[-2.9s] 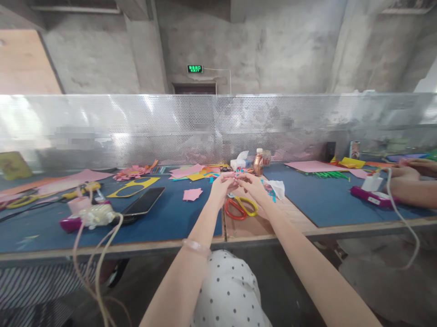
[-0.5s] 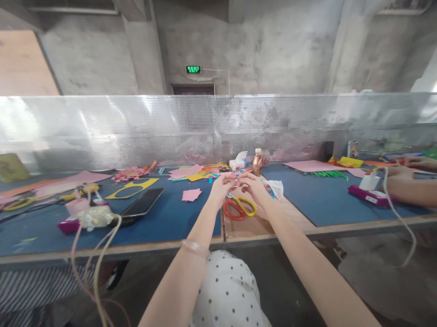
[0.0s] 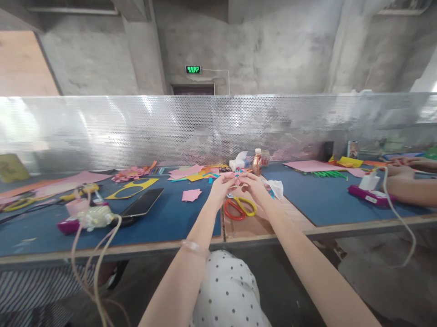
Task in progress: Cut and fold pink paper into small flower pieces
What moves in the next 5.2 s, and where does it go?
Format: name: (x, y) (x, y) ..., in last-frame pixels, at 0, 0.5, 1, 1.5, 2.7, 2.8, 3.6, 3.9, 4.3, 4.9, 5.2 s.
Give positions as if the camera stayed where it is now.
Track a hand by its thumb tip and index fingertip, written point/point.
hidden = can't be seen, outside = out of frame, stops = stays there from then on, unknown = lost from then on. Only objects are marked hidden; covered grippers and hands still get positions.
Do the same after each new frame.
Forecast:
left hand: (238, 179)/(236, 176) (238, 177)/(237, 176) (239, 179)/(237, 177) (238, 178)/(236, 176) (236, 178)/(235, 176) (238, 179)/(235, 176) (239, 182)/(234, 176) (240, 182)/(237, 181) (242, 183)/(240, 184) (233, 182)/(235, 181) (233, 183)/(235, 182)

